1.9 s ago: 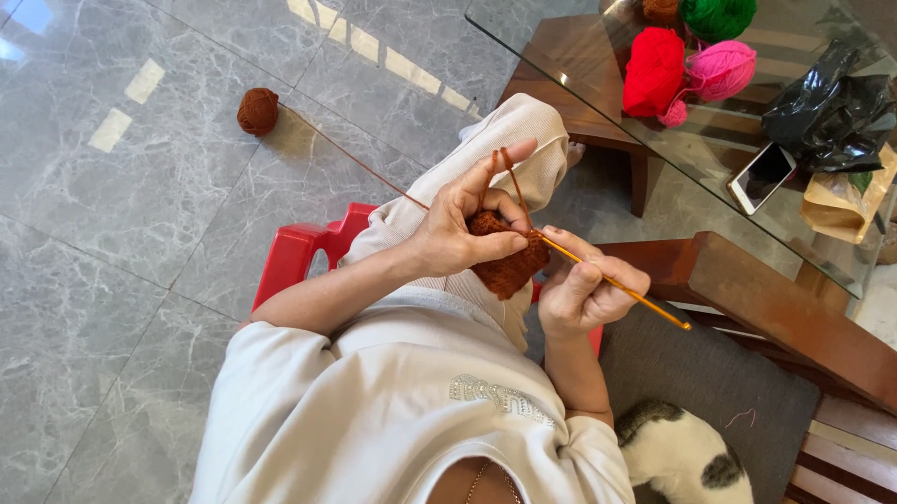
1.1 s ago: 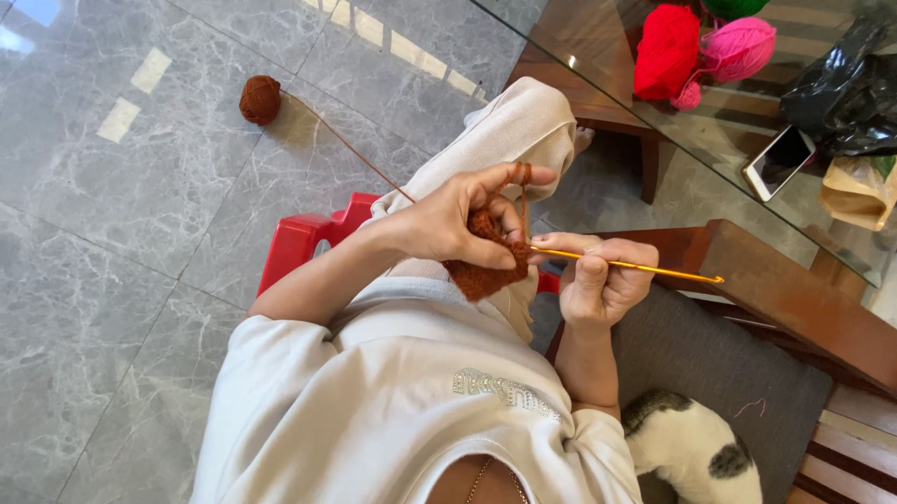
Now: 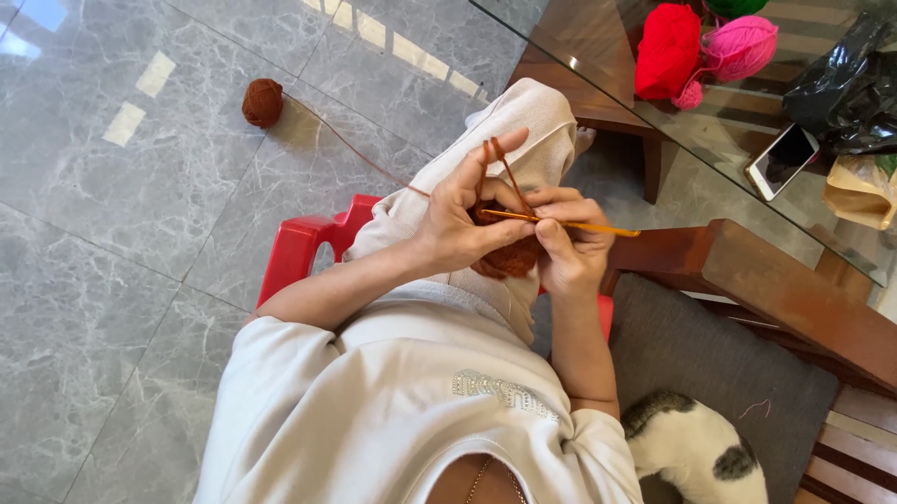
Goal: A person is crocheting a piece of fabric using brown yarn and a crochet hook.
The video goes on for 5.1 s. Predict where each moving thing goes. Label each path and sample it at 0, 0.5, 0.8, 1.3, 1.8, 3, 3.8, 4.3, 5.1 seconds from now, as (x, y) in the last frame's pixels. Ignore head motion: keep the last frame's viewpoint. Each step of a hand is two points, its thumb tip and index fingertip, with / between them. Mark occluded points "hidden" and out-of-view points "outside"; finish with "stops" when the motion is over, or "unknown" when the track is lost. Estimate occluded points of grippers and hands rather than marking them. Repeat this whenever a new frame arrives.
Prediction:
orange crochet hook: (559, 223) (592, 226) (563, 250) (614, 230) (614, 253) (621, 238) (596, 223) (544, 256) (620, 274)
brown crocheted piece: (507, 248) (529, 252) (520, 236) (524, 250) (518, 247) (525, 261) (536, 258) (506, 236) (506, 261)
left hand: (533, 231)/(521, 138) (544, 247)/(537, 130) (539, 238)/(533, 143) (530, 243)/(547, 169) (520, 238)/(546, 182) (518, 250)/(533, 211) (531, 256)/(498, 91) (536, 230)/(471, 108) (525, 259)/(520, 122)
right hand: (546, 223)/(550, 219) (573, 219)/(583, 221) (549, 235)/(557, 238) (608, 224)/(608, 225) (586, 240)/(594, 253) (613, 236)/(614, 235) (587, 221)/(589, 223) (532, 243)/(531, 244) (602, 270)/(602, 267)

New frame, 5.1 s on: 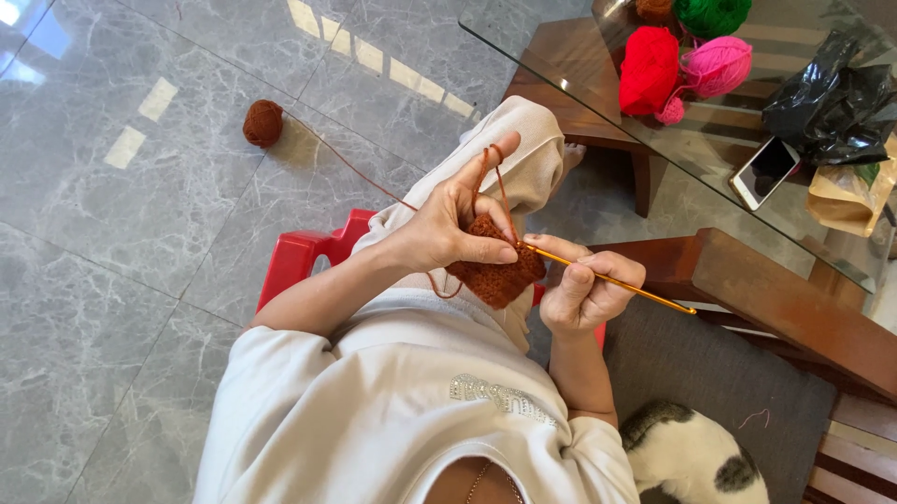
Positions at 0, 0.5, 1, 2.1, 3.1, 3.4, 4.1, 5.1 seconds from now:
orange crochet hook: (607, 277) (604, 257) (589, 249) (540, 266) (604, 278) (603, 277) (572, 238) (577, 262)
brown crocheted piece: (498, 267) (489, 278) (518, 261) (494, 260) (487, 270) (482, 265) (500, 252) (513, 252)
left hand: (516, 264)/(508, 135) (507, 266)/(522, 165) (516, 234)/(477, 108) (524, 247)/(503, 145) (514, 268)/(532, 167) (507, 268)/(534, 172) (524, 253)/(518, 155) (528, 242)/(525, 161)
right hand: (589, 273)/(590, 271) (590, 258)/(588, 256) (569, 243)/(574, 243) (524, 253)/(529, 256) (582, 272)/(583, 270) (577, 271)/(578, 270) (564, 237)/(562, 237) (560, 251)/(561, 250)

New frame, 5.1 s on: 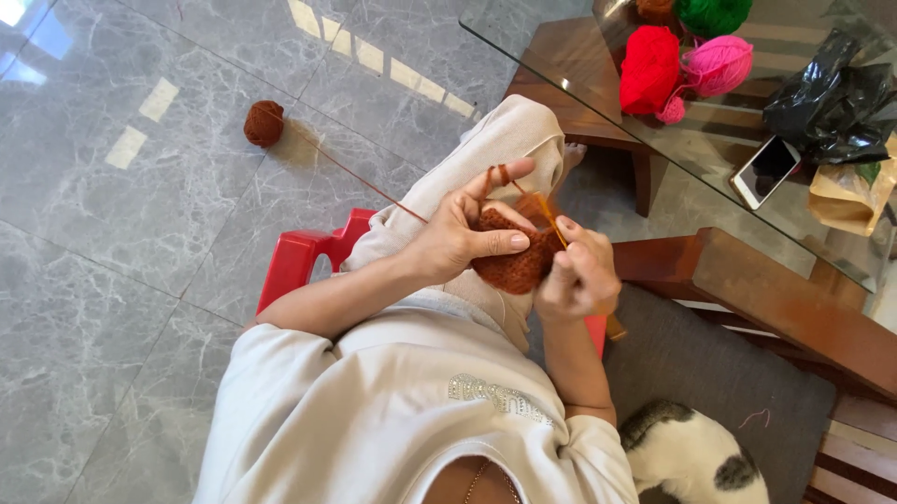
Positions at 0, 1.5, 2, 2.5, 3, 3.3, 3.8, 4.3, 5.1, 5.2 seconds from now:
orange crochet hook: (577, 263) (530, 263) (571, 288) (611, 261) (600, 254) (580, 243) (549, 263) (594, 275) (602, 254) (591, 256)
brown crocheted piece: (514, 253) (496, 223) (502, 252) (519, 262) (522, 262) (519, 264) (503, 241) (511, 254) (509, 272) (510, 265)
left hand: (529, 244)/(526, 162) (522, 233)/(517, 159) (521, 249)/(530, 178) (512, 241)/(533, 197) (517, 237)/(532, 203) (529, 255)/(546, 177) (532, 248)/(538, 189) (529, 244)/(532, 166) (515, 255)/(533, 211) (515, 253)/(531, 206)
right hand: (561, 252)/(562, 252) (521, 243)/(527, 246) (553, 279)/(563, 272) (596, 256)/(594, 257) (585, 250)/(589, 251) (565, 242)/(571, 236) (527, 239)/(538, 247) (579, 269)/(585, 265) (596, 253)/(601, 252) (585, 253)/(590, 254)

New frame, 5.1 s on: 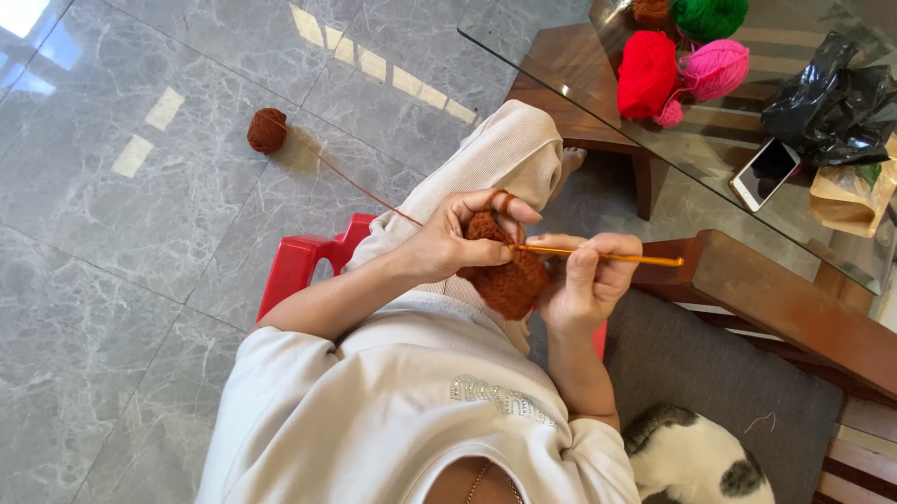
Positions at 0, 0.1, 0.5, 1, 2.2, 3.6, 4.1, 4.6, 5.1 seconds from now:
orange crochet hook: (598, 255) (588, 256) (606, 242) (613, 271) (589, 239) (624, 260) (603, 249) (585, 244) (572, 274)
brown crocheted piece: (506, 273) (507, 266) (506, 266) (506, 267) (511, 268) (573, 314) (551, 298) (528, 285) (512, 270)
left hand: (512, 256)/(529, 212) (512, 254)/(527, 207) (513, 258)/(530, 213) (517, 247)/(525, 214) (523, 248)/(527, 216) (465, 243)/(436, 263) (463, 229)/(439, 235) (509, 235)/(501, 237) (529, 261)/(484, 123)
right hand: (592, 254)/(597, 252) (582, 253)/(587, 254) (610, 238)/(604, 240) (598, 264)/(602, 266) (583, 233)/(582, 235) (624, 262)/(617, 258) (602, 247)/(602, 248) (580, 241)/(585, 244) (549, 261)/(557, 262)

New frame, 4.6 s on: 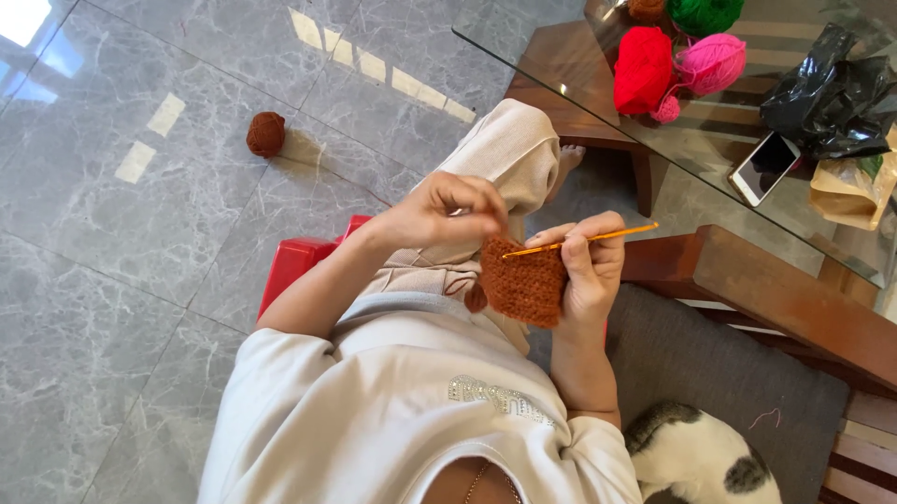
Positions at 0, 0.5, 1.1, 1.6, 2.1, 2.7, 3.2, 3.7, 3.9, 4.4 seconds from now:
orange crochet hook: (580, 241) (568, 271) (566, 263) (596, 278) (592, 286) (595, 254) (585, 232) (547, 252) (591, 247) (604, 239)
brown crocheted piece: (524, 283) (507, 268) (494, 265) (488, 259) (485, 263) (469, 282) (513, 259) (508, 237) (514, 259) (515, 263)
left hand: (504, 233)/(496, 236) (524, 259)/(476, 123) (517, 256)/(498, 144) (512, 249)/(509, 142) (511, 261)/(522, 156) (492, 271)/(538, 199) (522, 248)/(503, 130) (519, 229)/(499, 140) (523, 245)/(519, 155) (514, 252)/(525, 165)
right hand: (575, 238)/(581, 241) (544, 258)/(552, 259) (549, 262)/(547, 262) (578, 272)/(582, 271) (565, 275)/(571, 271) (583, 259)/(583, 256) (580, 228)/(579, 232) (533, 242)/(540, 247) (573, 243)/(572, 242) (605, 235)/(600, 238)

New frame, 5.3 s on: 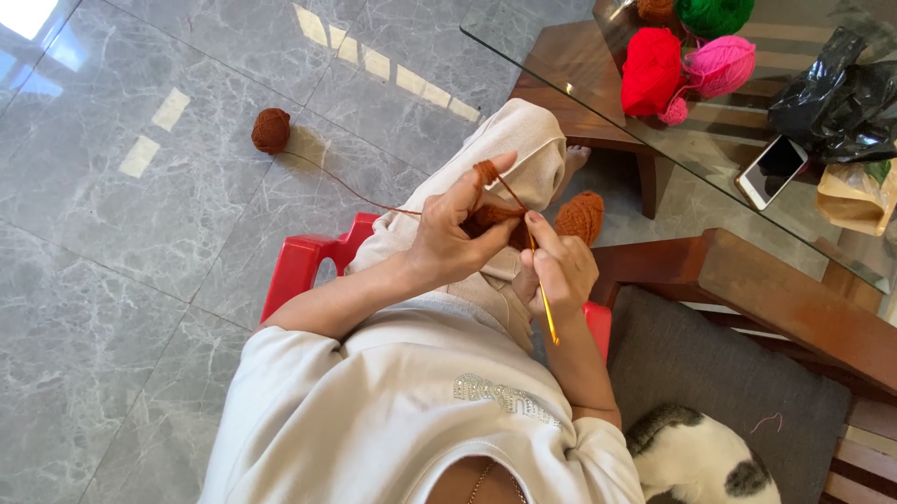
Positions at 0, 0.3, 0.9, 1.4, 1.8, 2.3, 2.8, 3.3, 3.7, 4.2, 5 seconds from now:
orange crochet hook: (541, 279) (547, 271) (582, 297) (607, 246) (583, 256) (559, 264) (568, 273) (589, 287) (603, 272) (570, 246) (538, 256)
brown crocheted piece: (499, 225) (510, 236) (503, 248) (513, 263) (505, 266) (505, 262) (507, 261) (503, 265) (491, 276) (495, 266) (499, 245)
left hand: (515, 224)/(516, 156) (530, 257)/(531, 170) (512, 236)/(523, 173) (514, 232)/(529, 189) (519, 252)/(530, 179) (527, 250)/(533, 191) (525, 248)/(525, 180) (519, 235)/(526, 190) (508, 253)/(527, 223) (515, 253)/(514, 212) (524, 239)/(490, 134)
right hand: (523, 261)/(531, 257) (526, 260)/(540, 258) (565, 295)/(572, 284) (613, 247)/(607, 244) (571, 252)/(579, 251) (538, 252)/(553, 254) (550, 269)/(560, 263) (574, 278)/(582, 278) (580, 263)/(586, 268) (570, 244)/(573, 243) (521, 237)/(525, 239)

